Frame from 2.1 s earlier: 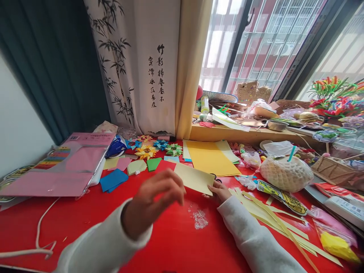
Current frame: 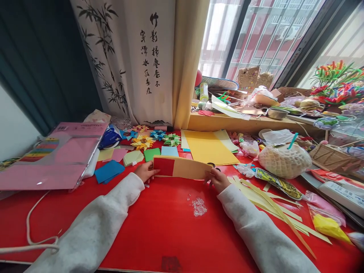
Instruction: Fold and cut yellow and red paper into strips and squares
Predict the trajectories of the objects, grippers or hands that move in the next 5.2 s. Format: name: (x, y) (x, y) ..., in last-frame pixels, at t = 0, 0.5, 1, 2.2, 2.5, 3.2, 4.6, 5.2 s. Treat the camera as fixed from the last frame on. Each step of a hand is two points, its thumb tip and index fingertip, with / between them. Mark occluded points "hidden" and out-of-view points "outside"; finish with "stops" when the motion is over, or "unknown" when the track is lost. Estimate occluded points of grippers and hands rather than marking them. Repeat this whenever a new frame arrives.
red paper square: (163, 167) (163, 169) (163, 170) (164, 170) (164, 170) (165, 171) (165, 176) (165, 175)
left hand: (161, 169)/(159, 166) (159, 171)/(158, 168) (159, 171)/(159, 169) (161, 173)/(158, 172) (160, 171)/(159, 156) (160, 172)/(160, 157) (162, 176)/(161, 172) (161, 176)/(162, 171)
right hand: (206, 173)/(202, 169) (204, 175)/(201, 170) (204, 176)/(200, 172) (205, 175)/(201, 170) (205, 175)/(202, 170) (206, 173)/(206, 161) (209, 170)/(205, 167) (210, 170)/(206, 166)

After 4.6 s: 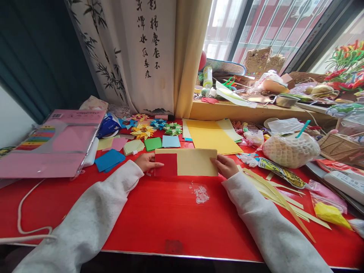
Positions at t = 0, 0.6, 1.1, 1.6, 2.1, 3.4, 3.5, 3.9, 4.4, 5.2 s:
wide pale yellow folded paper: (188, 162) (188, 162) (188, 161) (187, 160) (189, 161) (189, 162) (189, 161) (192, 154) (202, 159) (204, 161)
red paper square: (166, 165) (167, 164) (166, 163) (166, 162) (168, 164) (168, 164) (169, 164) (169, 160) (178, 166) (179, 168)
left hand: (164, 165)/(163, 161) (163, 164)/(163, 160) (163, 164)/(164, 158) (163, 163)/(163, 157) (164, 166)/(164, 161) (164, 166)/(165, 159) (165, 166)/(165, 159) (166, 163)/(165, 157) (175, 170)/(174, 163) (176, 171)/(176, 164)
right hand: (212, 159)/(208, 156) (213, 159)/(209, 155) (214, 158)/(210, 156) (212, 159)/(209, 161) (213, 158)/(210, 157) (214, 158)/(212, 155) (214, 157)/(213, 155) (232, 149)/(215, 150) (196, 168)/(194, 168) (192, 175)/(190, 178)

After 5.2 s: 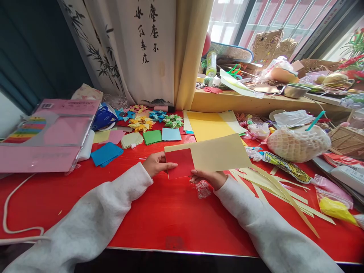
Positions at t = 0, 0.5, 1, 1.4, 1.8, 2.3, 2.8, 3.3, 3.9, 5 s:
wide pale yellow folded paper: (207, 155) (207, 156) (206, 155) (182, 138) (179, 135) (173, 131) (170, 135) (194, 170) (180, 159) (196, 138)
red paper square: (180, 163) (180, 163) (179, 162) (163, 147) (160, 144) (156, 141) (155, 139) (163, 159) (158, 153) (168, 149)
black-handled scissors: hidden hidden hidden (212, 154) (213, 155) (214, 152) (219, 153) (221, 152) (223, 151) (197, 176)
left hand: (177, 165)/(176, 158) (176, 164)/(177, 157) (185, 171)/(185, 176) (170, 155)/(171, 159) (167, 151)/(167, 156) (163, 147)/(164, 152) (161, 148)/(162, 151) (161, 171)/(163, 172) (160, 160)/(160, 161) (175, 158)/(175, 164)
right hand: (194, 171)/(192, 173) (194, 171)/(192, 172) (192, 171)/(190, 173) (217, 151)/(216, 143) (220, 156)/(214, 151) (221, 154)/(214, 147) (212, 153)/(211, 148) unknown

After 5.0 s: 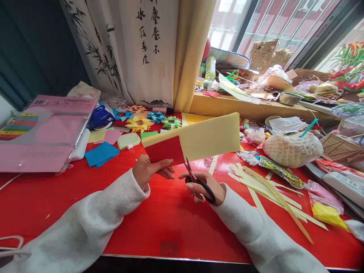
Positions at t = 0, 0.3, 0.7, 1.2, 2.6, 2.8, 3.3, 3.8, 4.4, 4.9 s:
wide pale yellow folded paper: (195, 141) (196, 144) (196, 144) (198, 144) (186, 149) (185, 151) (180, 149) (177, 145) (189, 149) (187, 149)
black-handled scissors: (195, 180) (194, 180) (193, 180) (192, 179) (191, 179) (191, 179) (188, 179) (194, 174) (226, 160) (230, 157)
left hand: (172, 161)/(173, 167) (174, 163)/(175, 170) (174, 164)/(174, 170) (174, 164)/(174, 171) (174, 165)/(173, 176) (174, 167)/(172, 178) (170, 161)/(169, 168) (161, 160)/(160, 165) (172, 165)/(173, 172) (170, 163)/(169, 169)
right hand: (186, 185)/(181, 179) (185, 185)/(180, 179) (184, 183)/(182, 181) (183, 182)/(184, 184) (182, 180)/(184, 187) (182, 179)/(185, 188) (181, 179)/(176, 181) (199, 170)/(183, 170) (215, 156)/(222, 151) (215, 156)/(228, 147)

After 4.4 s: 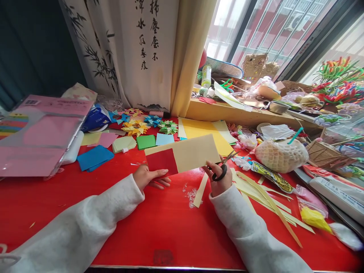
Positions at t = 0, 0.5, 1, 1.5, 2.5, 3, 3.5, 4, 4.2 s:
wide pale yellow folded paper: (185, 154) (183, 154) (176, 149) (178, 152) (182, 156) (183, 158) (184, 159) (176, 160) (178, 170)
black-handled scissors: (221, 165) (225, 162) (198, 178) (188, 187) (185, 185) (186, 186) (186, 186) (202, 176) (210, 169)
left hand: (168, 169)/(169, 176) (166, 168)/(165, 174) (165, 165)/(164, 170) (167, 168)/(167, 172) (172, 173)/(171, 180) (172, 175)/(170, 182) (172, 175)/(171, 184) (162, 170)/(159, 177) (158, 177)/(155, 183)
right hand: (210, 161)/(216, 156) (210, 161)/(223, 153) (190, 183)/(186, 179) (178, 191)/(177, 195) (176, 186)/(179, 192) (175, 186)/(179, 194) (176, 183)/(177, 193) (193, 178)/(183, 176) (196, 173)/(196, 157)

